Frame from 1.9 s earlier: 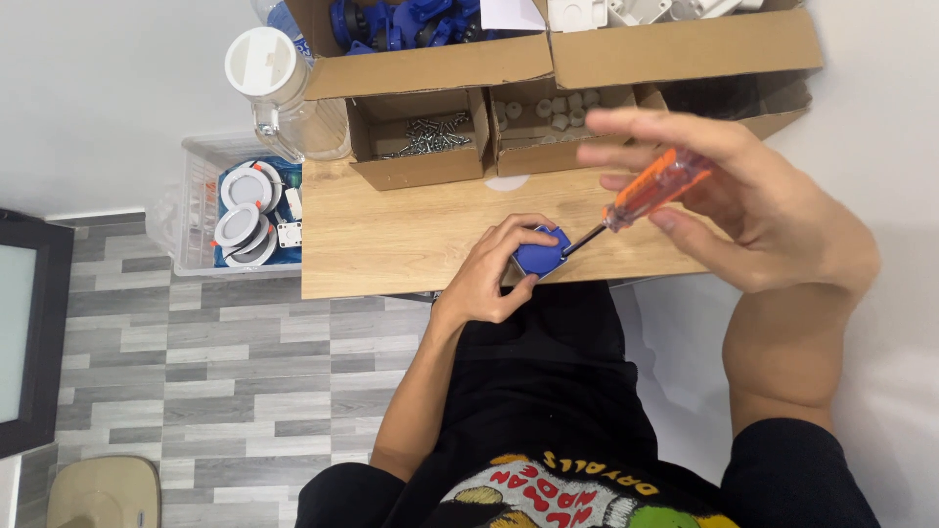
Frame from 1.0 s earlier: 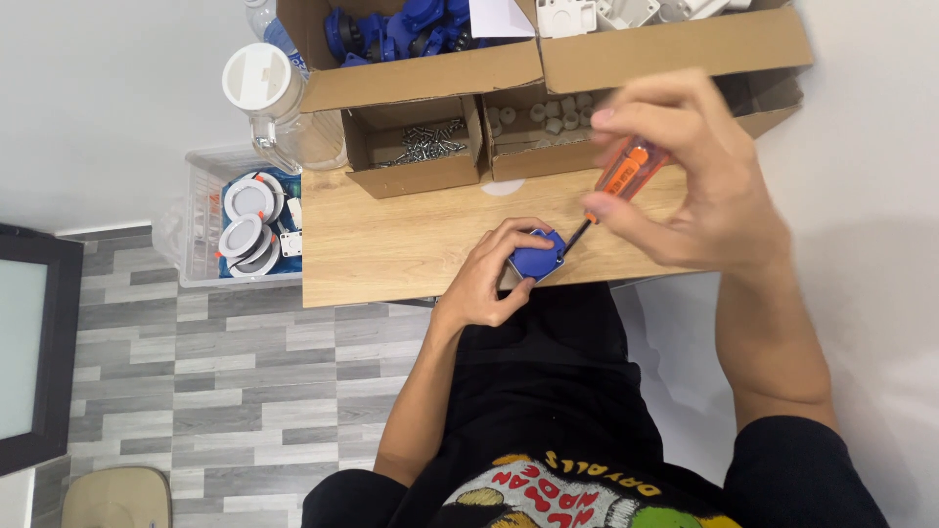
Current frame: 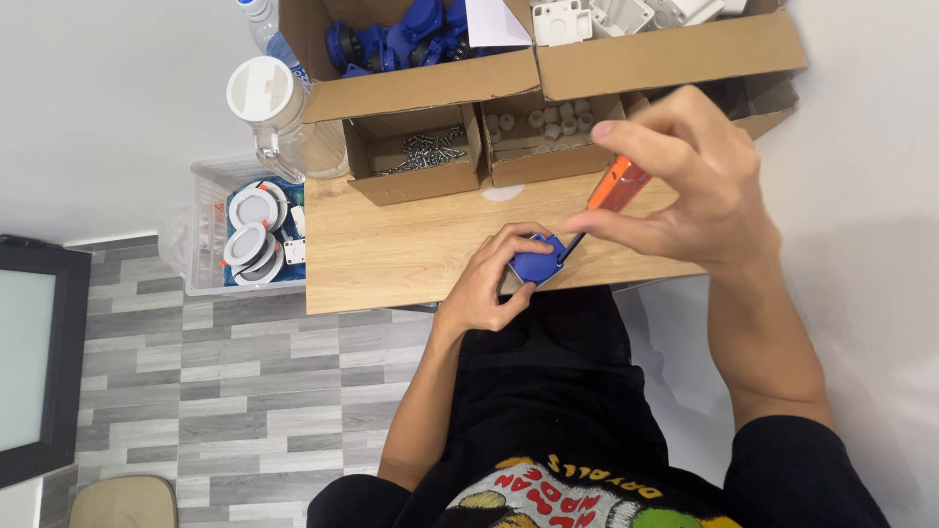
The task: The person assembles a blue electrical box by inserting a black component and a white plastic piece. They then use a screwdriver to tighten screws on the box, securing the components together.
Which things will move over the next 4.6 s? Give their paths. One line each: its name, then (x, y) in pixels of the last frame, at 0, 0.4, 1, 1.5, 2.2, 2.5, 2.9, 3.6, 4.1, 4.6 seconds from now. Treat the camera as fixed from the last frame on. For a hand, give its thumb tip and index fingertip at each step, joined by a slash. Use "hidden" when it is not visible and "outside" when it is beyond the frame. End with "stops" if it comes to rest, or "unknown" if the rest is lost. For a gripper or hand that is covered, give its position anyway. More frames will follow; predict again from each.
orange-handled screwdriver: (606, 199) (610, 208) (617, 210) (613, 214) (606, 218) (603, 229) (602, 208) (673, 160) (558, 87) (498, 96)
left hand: (531, 285)/(549, 250) (533, 286)/(550, 250) (531, 287)/(550, 251) (533, 295)/(552, 248) (536, 294)/(553, 246) (537, 294)/(552, 246) (554, 293)/(554, 243) (508, 373)/(495, 344) (431, 487)/(429, 474) (442, 458)/(433, 457)
right hand: (564, 214)/(603, 136) (626, 225)/(611, 153) (560, 219)/(609, 150) (610, 236)/(617, 156) (627, 226)/(595, 152) (623, 237)/(603, 186) (579, 239)/(624, 152) (752, 133)/(750, 82) (604, 78)/(647, 21) (519, 112)/(551, 70)

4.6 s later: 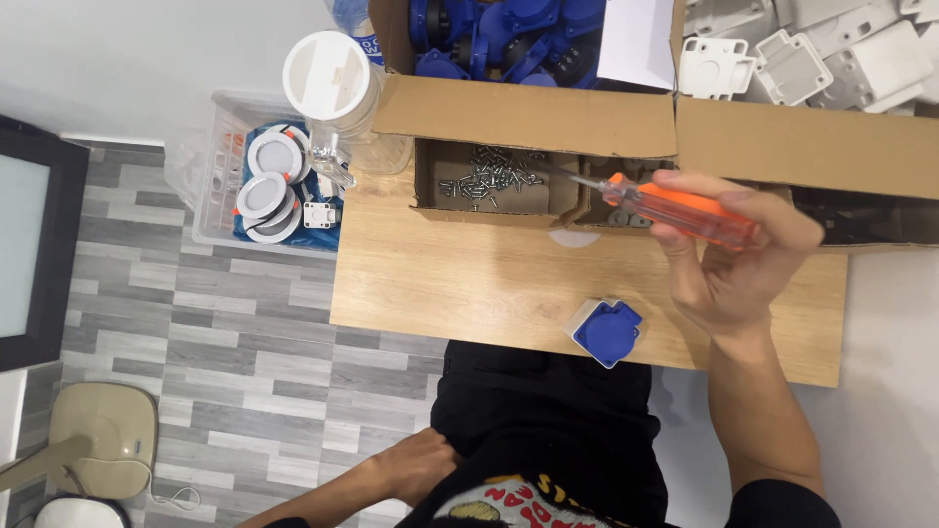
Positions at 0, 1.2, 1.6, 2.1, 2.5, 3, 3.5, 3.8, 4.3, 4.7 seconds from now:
orange-handled screwdriver: (643, 199) (658, 246) (731, 341) (704, 396) (690, 389) (702, 387) (816, 450) (868, 455) (865, 438) (824, 437)
small silver screw: hidden hidden (542, 274) (530, 366) (520, 364) (530, 378) (632, 443) (676, 442) (689, 440) (690, 455)
left hand: (444, 487)/(434, 484) (485, 424)/(499, 430) (484, 391)/(491, 372) (535, 374)/(533, 353) (517, 363)/(523, 359) (524, 374)/(533, 377) (589, 393)/(635, 376) (599, 383)/(651, 376) (634, 408)/(643, 339) (635, 414)/(642, 341)
right hand: (662, 224)/(730, 200) (675, 268)/(746, 271) (808, 387)/(878, 384) (779, 428)/(832, 413) (768, 422)/(821, 402) (779, 412)/(828, 388) (892, 463)/outside (924, 467)/outside (921, 430)/outside (852, 428)/outside

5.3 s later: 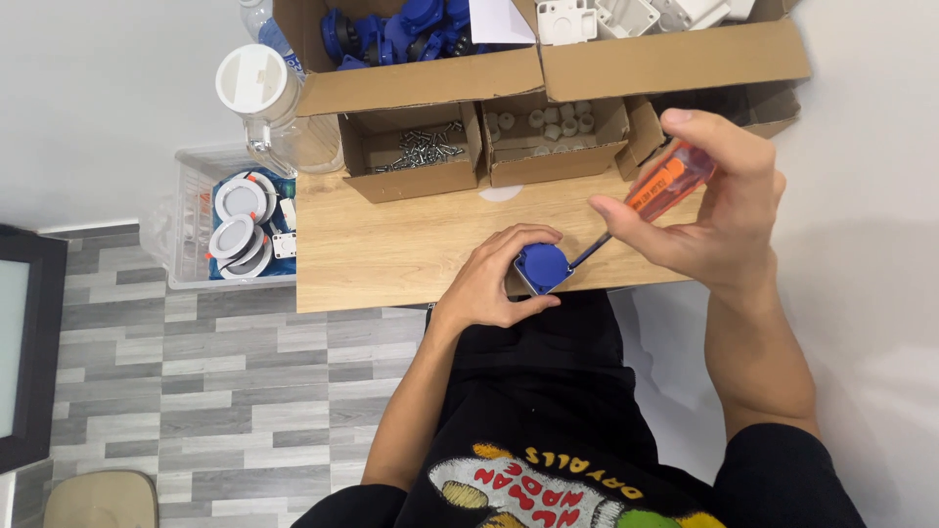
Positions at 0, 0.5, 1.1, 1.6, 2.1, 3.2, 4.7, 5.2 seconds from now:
orange-handled screwdriver: (643, 205) (652, 215) (656, 209) (653, 217) (660, 215) (648, 220) (642, 230) (636, 233)
right hand: (591, 200)/(682, 132) (678, 233)/(695, 140) (593, 204)/(691, 136) (675, 234)/(688, 126) (607, 199)/(692, 144) (582, 222)/(668, 159) (671, 237)/(653, 177) (580, 235)/(641, 183)

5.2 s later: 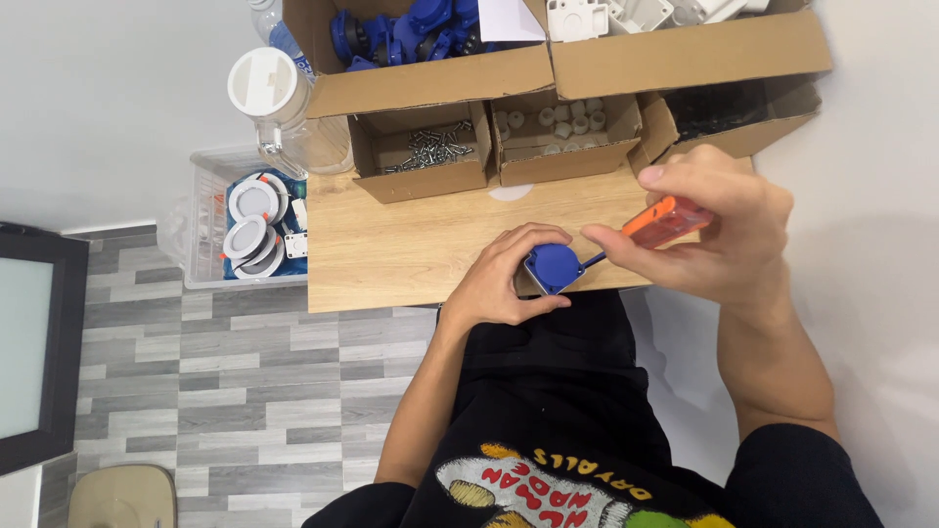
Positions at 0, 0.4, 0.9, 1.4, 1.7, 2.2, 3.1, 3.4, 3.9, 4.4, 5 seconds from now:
orange-handled screwdriver: (646, 229) (637, 235) (644, 241) (643, 236) (644, 249) (645, 162) (471, 123) (470, 122) (572, 157) (641, 261) (644, 282)
small silver screw: hidden hidden hidden hidden hidden hidden hidden hidden (429, 141) (474, 265) (482, 297)
left hand: (572, 305)/(569, 244) (572, 305)/(569, 244) (573, 305)/(569, 245) (571, 307)/(567, 246) (571, 303)/(565, 246) (572, 300)/(549, 237) (568, 286)/(547, 232) (569, 286)/(547, 230) (533, 272)/(507, 219) (475, 273)/(471, 243) (485, 298)/(488, 290)
right hand: (589, 231)/(651, 178) (597, 233)/(644, 179) (652, 257)/(671, 191) (608, 287)/(659, 172) (641, 257)/(667, 188) (717, 173)/(791, 117) (479, 136)/(497, 114) (476, 132)/(497, 111) (624, 161)/(666, 150) (712, 259)/(745, 248) (717, 275)/(743, 258)

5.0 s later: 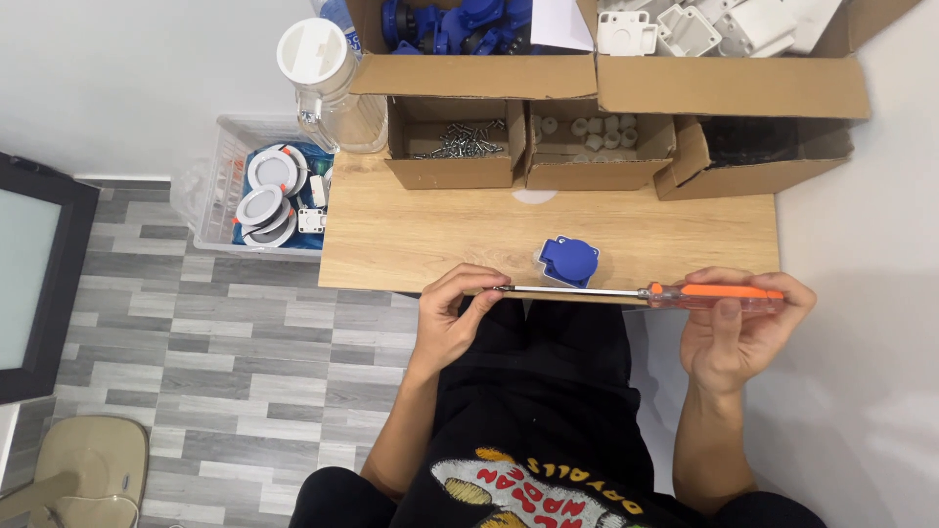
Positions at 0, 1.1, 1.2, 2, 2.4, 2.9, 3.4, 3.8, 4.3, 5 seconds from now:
orange-handled screwdriver: (657, 296) (655, 323) (656, 322) (710, 302) (746, 277) (761, 171) (704, 131) (660, 120) (667, 128) (659, 118)
blue-lidded electrical socket box: (568, 261) (568, 261) (568, 261) (570, 271) (569, 269) (565, 232) stops
small silver screw: (497, 289) (511, 332) (514, 334) (605, 334) (631, 307) (639, 204) (611, 164) (611, 164) (608, 180) (610, 165)
left hand: (499, 291)/(504, 283) (515, 340)/(509, 335) (518, 339)/(512, 338) (565, 292)/(594, 277) (575, 289)/(603, 260) (594, 258)/(573, 198) stops
right hand: (731, 298)/(759, 286) (715, 322)/(748, 306) (716, 322)/(749, 302) (753, 302)/(808, 257) (797, 272)/(872, 223) (806, 163)/(905, 103) (731, 129)/(804, 60) (655, 140)/(705, 45) (597, 148)/(682, 50) (629, 145)/(667, 52)

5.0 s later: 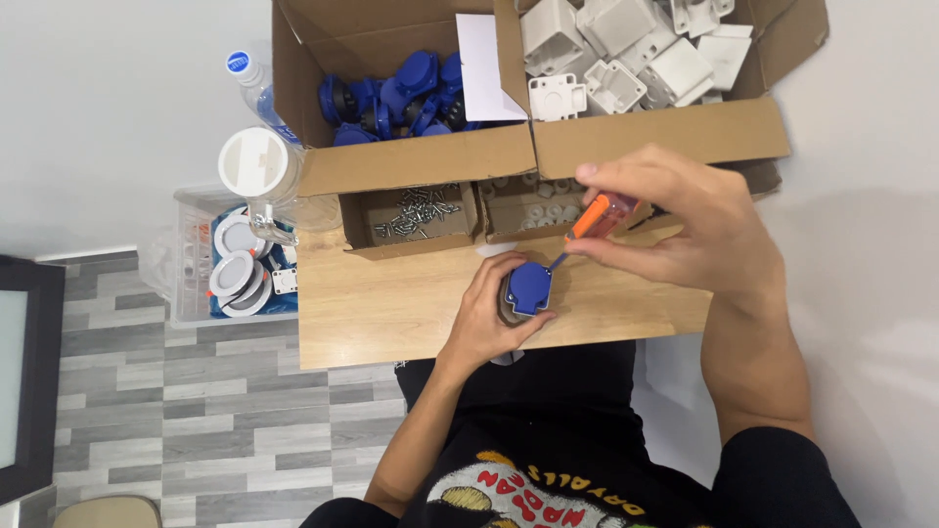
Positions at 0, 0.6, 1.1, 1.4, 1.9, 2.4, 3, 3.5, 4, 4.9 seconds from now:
orange-handled screwdriver: (587, 227) (584, 224) (581, 227) (587, 231) (576, 237) (584, 236) (580, 245) (583, 239) (585, 243) (590, 250)
right hand: (566, 246)/(583, 175) (590, 233)/(575, 167) (560, 242)/(581, 170) (538, 249)/(587, 173) (592, 253)/(577, 185) (539, 231)/(596, 173) (604, 254)/(591, 191) (545, 251)/(585, 196) (614, 256)/(591, 189) (615, 259)/(580, 215)

